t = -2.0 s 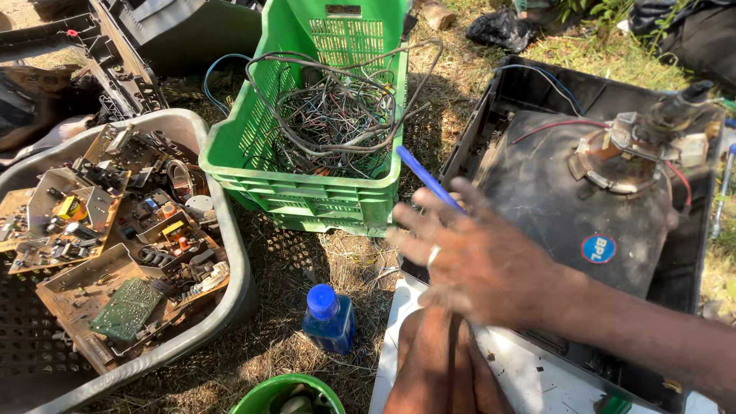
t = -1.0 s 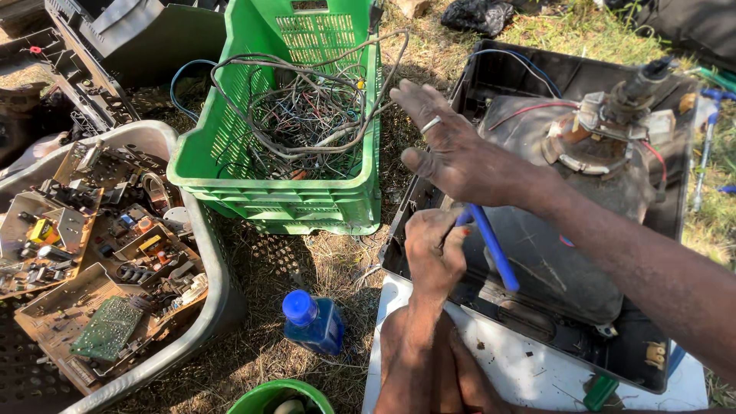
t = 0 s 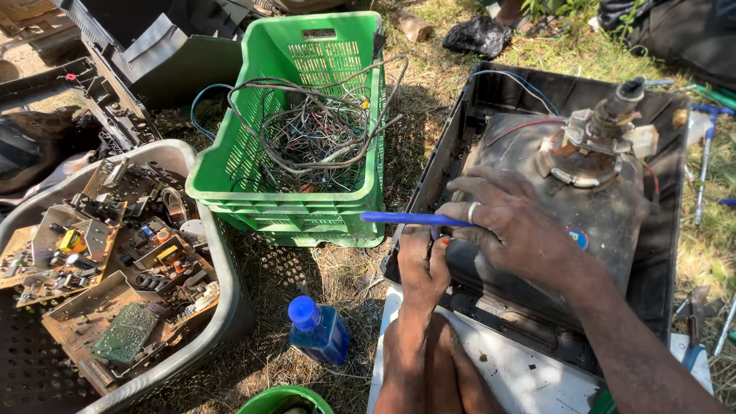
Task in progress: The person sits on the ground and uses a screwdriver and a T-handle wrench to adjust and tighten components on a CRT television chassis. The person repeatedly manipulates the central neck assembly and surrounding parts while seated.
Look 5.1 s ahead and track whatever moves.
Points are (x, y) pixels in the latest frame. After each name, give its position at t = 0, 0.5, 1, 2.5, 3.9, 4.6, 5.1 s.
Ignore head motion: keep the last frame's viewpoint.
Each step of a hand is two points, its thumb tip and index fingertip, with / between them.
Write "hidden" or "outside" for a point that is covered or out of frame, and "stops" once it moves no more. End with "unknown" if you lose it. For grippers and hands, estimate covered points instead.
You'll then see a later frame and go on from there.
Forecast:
blue T-handle wrench: (435, 228) (459, 224) (454, 214) (450, 198) (441, 210) (443, 212) (436, 219)
left hand: (442, 236)/(441, 231) (455, 235)/(449, 231) (449, 230)/(439, 230) (438, 235)/(440, 221) (437, 226)/(432, 244) (441, 231)/(435, 231) (436, 238)/(430, 229)
right hand: (454, 235)/(443, 209) (435, 222)/(451, 218) (460, 212)/(455, 201) (431, 186)/(437, 210) (427, 215)/(443, 206) (431, 220)/(434, 198) (436, 224)/(429, 188)

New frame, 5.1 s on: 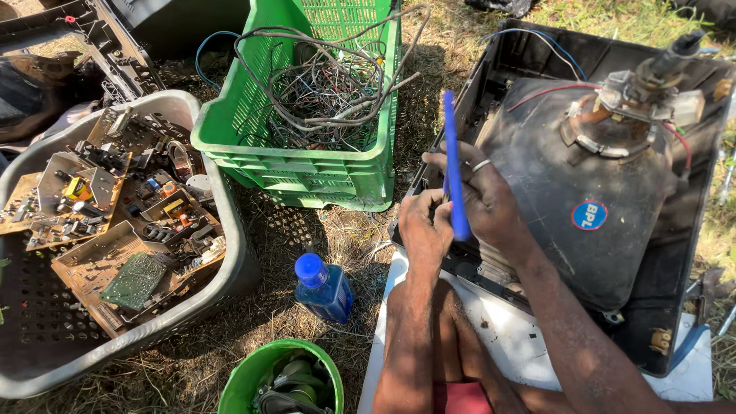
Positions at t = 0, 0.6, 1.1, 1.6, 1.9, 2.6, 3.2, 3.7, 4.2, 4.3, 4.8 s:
blue T-handle wrench: (451, 184) (458, 175) (487, 179) (549, 221) (618, 243) (609, 254) (658, 291) (496, 272) (711, 316) outside outside
CRT television tube in black casing: (578, 182) (578, 182) (578, 182) (578, 182) (578, 182) (578, 182) (578, 182) (578, 182) (578, 182) (578, 182) (569, 193)
left hand: (448, 205)/(443, 196) (451, 200)/(442, 200) (439, 223)/(438, 207) (441, 224)/(441, 218) (424, 240)/(423, 235) (424, 251)/(425, 251) (433, 251)/(432, 243) (308, 323)/(317, 309) (480, 296)/(485, 273) (527, 302)/(532, 276) (565, 347)/(562, 329)
right hand: (451, 188)/(447, 150) (451, 186)/(452, 156) (474, 186)/(475, 172) (542, 213)/(538, 195) (596, 247)/(597, 230) (581, 265)/(585, 249) (629, 291)/(633, 275) (422, 322)/(418, 315) (707, 254)/(694, 247) outside (729, 249)/(719, 258)

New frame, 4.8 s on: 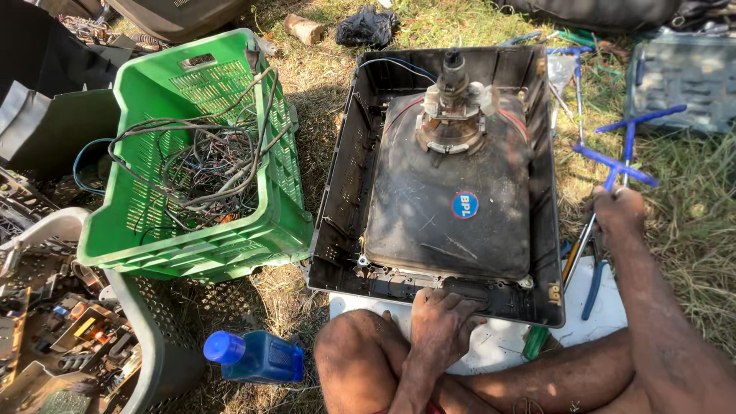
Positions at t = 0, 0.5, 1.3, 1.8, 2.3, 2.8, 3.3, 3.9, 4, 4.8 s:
blue T-handle wrench: (600, 201) (560, 210) (555, 219) stops
long screwdriver with orange shaft and green handle: (567, 270) (567, 270) (567, 270) (567, 270) (631, 277) (634, 231) (589, 185) (575, 154) (572, 152) (586, 125)
left hand: (484, 322)/(478, 306) (461, 259)/(461, 250) (464, 81)/(444, 73) (480, 94)/(450, 78) (477, 92)/(453, 70) (486, 79)/(451, 75) (456, 97)/(444, 67) (462, 110)/(440, 71) (466, 108)/(440, 71) (467, 103)/(431, 74)
right hand: (593, 186)/(590, 196) (566, 207)/(563, 200) (593, 282)/(590, 282) (561, 286)/(552, 298) (594, 260)/(593, 258) (588, 263)/(577, 259) (600, 274)/(595, 240) (615, 224)/(618, 202) (619, 222)/(617, 198) (628, 176)/(620, 147)

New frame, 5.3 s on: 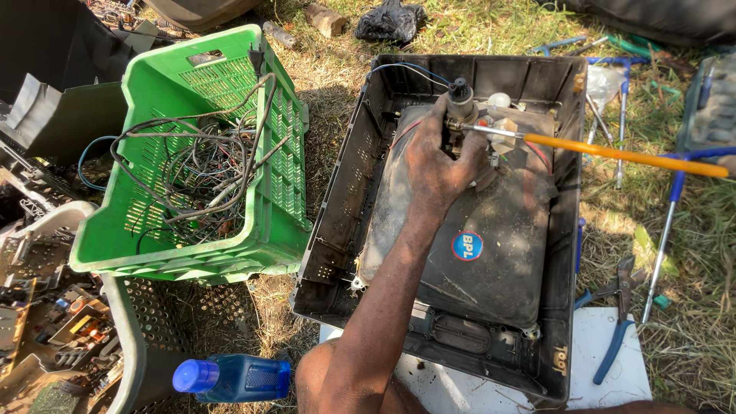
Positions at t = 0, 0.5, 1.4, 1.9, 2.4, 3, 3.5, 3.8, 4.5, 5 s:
long screwdriver with orange shaft and green handle: (633, 158) (625, 173) (633, 157) (626, 166) (628, 192) (661, 177) (655, 168) (654, 178) (633, 163) (652, 151)
left hand: (482, 131)/(445, 97) (485, 128)/(449, 92) (484, 134)/(445, 91) (483, 135)/(446, 92) (482, 133)/(444, 91) (574, 160)/(599, 133) (579, 162)/(592, 142) (579, 160)/(586, 150) (428, 87)/(464, 80) (475, 108)/(477, 93)
right hand: (675, 170)/(695, 168) (704, 193)/(721, 211) (721, 177)/(690, 160) (696, 187)/(678, 170) (724, 239)/(686, 201) outside/(699, 174) outside/(731, 180) (733, 218)/outside outside/(707, 199) outside

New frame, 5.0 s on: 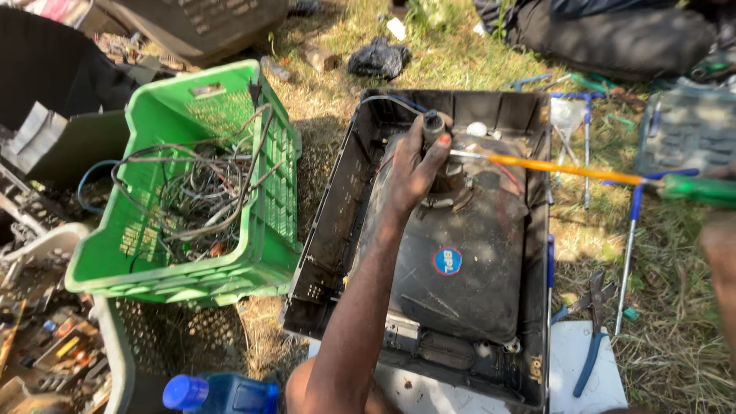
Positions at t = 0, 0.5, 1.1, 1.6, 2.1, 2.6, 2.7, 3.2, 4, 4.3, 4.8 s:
long screwdriver with orange shaft and green handle: (598, 175) (619, 165) (616, 178) (618, 178) (614, 182) (621, 174) (615, 171) (605, 174) (614, 190) (604, 191) (604, 183)
left hand: (446, 138)/(448, 125) (452, 140)/(453, 126) (450, 146)/(453, 134) (449, 148)/(452, 135) (433, 141)/(449, 128) (428, 138)/(447, 124) (427, 138)/(446, 122) (426, 148)/(433, 119) (443, 153)/(437, 122) stops
right hand: outside/(721, 197) outside outside outside outside outside outside outside outside (700, 231)/(703, 211) (673, 220)/(696, 195)

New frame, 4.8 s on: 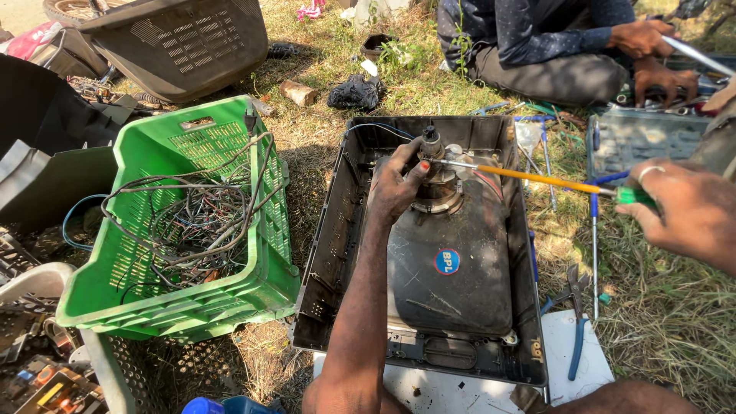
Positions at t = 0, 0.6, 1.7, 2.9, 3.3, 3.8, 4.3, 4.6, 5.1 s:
long screwdriver with orange shaft and green handle: (563, 183) (572, 178) (556, 191) (544, 166) (581, 193) (520, 262) (541, 241) (471, 242) (498, 268)
left hand: (431, 165)/(422, 141) (433, 163)/(425, 138) (435, 164)/(428, 138) (442, 162)/(424, 144) (446, 157)/(420, 142) (429, 164)/(424, 138) stops
right hand: (620, 207)/(633, 186) (587, 192)/(597, 168) (560, 196)/(570, 190) (526, 169)/(537, 159) (575, 201)/(575, 203) (517, 267)/(507, 232) (524, 238)/(503, 213) (471, 249)/(467, 255) (496, 258)/(476, 250)

